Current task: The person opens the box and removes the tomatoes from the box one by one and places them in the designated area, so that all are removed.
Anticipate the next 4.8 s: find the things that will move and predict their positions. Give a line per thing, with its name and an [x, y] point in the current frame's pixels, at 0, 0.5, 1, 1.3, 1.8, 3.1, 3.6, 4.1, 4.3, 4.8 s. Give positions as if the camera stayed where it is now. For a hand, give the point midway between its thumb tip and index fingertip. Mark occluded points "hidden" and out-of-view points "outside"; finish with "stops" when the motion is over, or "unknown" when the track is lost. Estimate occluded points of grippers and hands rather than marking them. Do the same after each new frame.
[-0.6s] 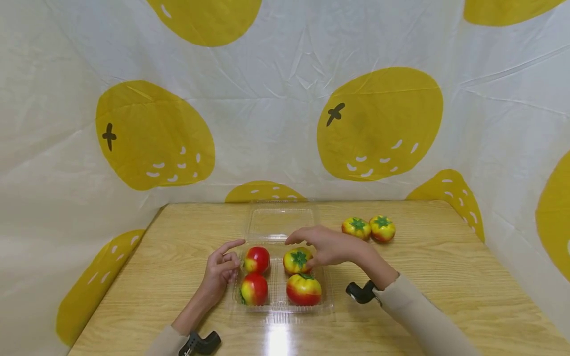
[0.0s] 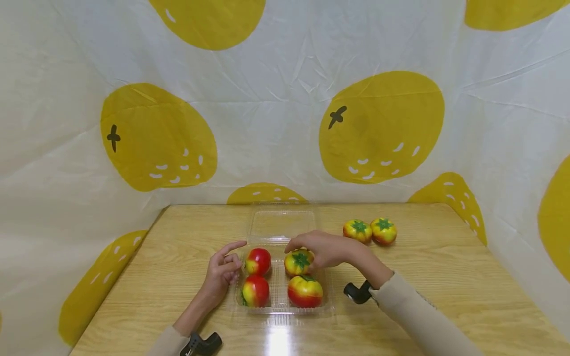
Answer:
yellow-red tomato with green stem: [299, 262] [298, 264] [298, 264] [298, 261] [302, 258] [317, 251] [335, 245] [349, 239] [356, 237] [369, 230]
right hand: [303, 265] [303, 267] [302, 268] [302, 266] [304, 263] [319, 253] [338, 248] [354, 243] [361, 239] [374, 231]

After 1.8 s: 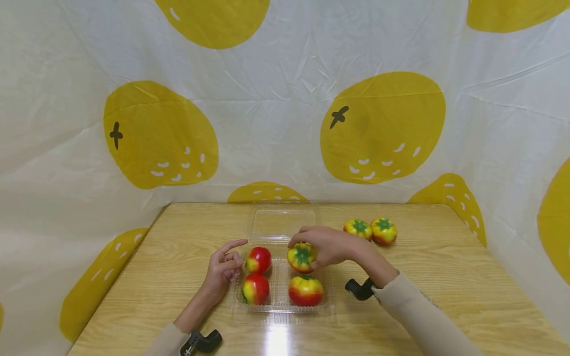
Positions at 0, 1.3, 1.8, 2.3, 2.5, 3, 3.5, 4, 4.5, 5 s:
yellow-red tomato with green stem: [303, 257] [319, 250] [336, 245] [350, 238] [357, 236] [370, 229] [381, 225] [390, 220] [401, 216] [407, 214]
right hand: [305, 262] [320, 252] [339, 247] [355, 242] [362, 238] [375, 231] [384, 226] [394, 222] [405, 217] [414, 212]

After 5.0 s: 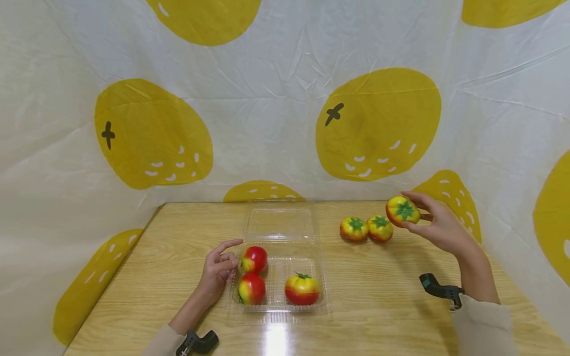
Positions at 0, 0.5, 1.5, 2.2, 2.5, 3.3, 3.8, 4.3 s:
yellow-red tomato with green stem: [403, 212] [408, 211] [411, 215] [409, 223] [407, 226] stops
right hand: [410, 210] [416, 210] [419, 213] [416, 219] [414, 222] stops

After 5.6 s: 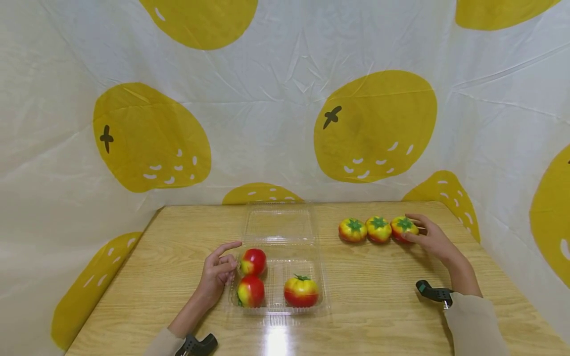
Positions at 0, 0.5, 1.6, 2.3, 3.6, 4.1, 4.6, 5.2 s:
right hand: [412, 225] [414, 221] [407, 209] [389, 210] [348, 225] [327, 239] [304, 262] [301, 281]

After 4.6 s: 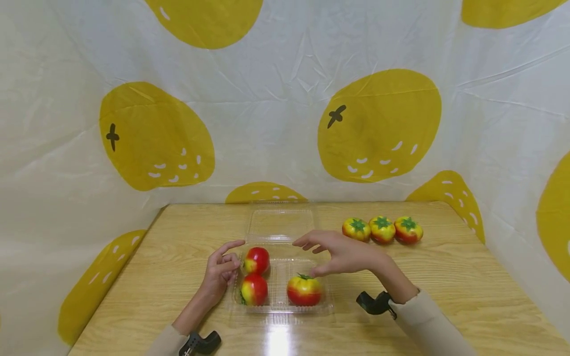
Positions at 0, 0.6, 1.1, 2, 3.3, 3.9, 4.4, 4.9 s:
yellow-red tomato with green stem: [305, 291] [305, 291] [301, 289] [296, 278] [302, 263] [308, 257] [313, 255] [320, 255]
right hand: [307, 261] [305, 280] [300, 284] [298, 279] [305, 265] [310, 258] [315, 255] [322, 253]

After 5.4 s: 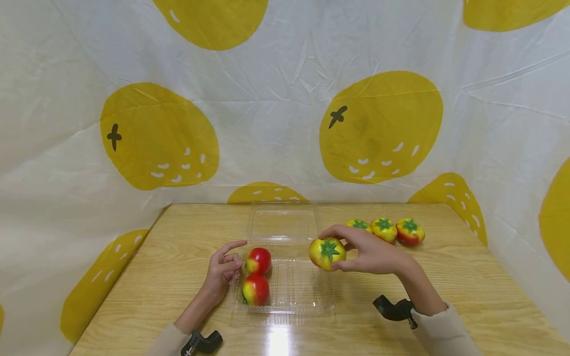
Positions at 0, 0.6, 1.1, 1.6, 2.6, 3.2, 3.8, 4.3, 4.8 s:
yellow-red tomato with green stem: [328, 254] [336, 253] [343, 248] [350, 243] [365, 234] [368, 234] [367, 242] [367, 245] [367, 248]
right hand: [331, 254] [339, 254] [348, 248] [355, 243] [371, 236] [373, 236] [373, 242] [374, 246] [373, 250]

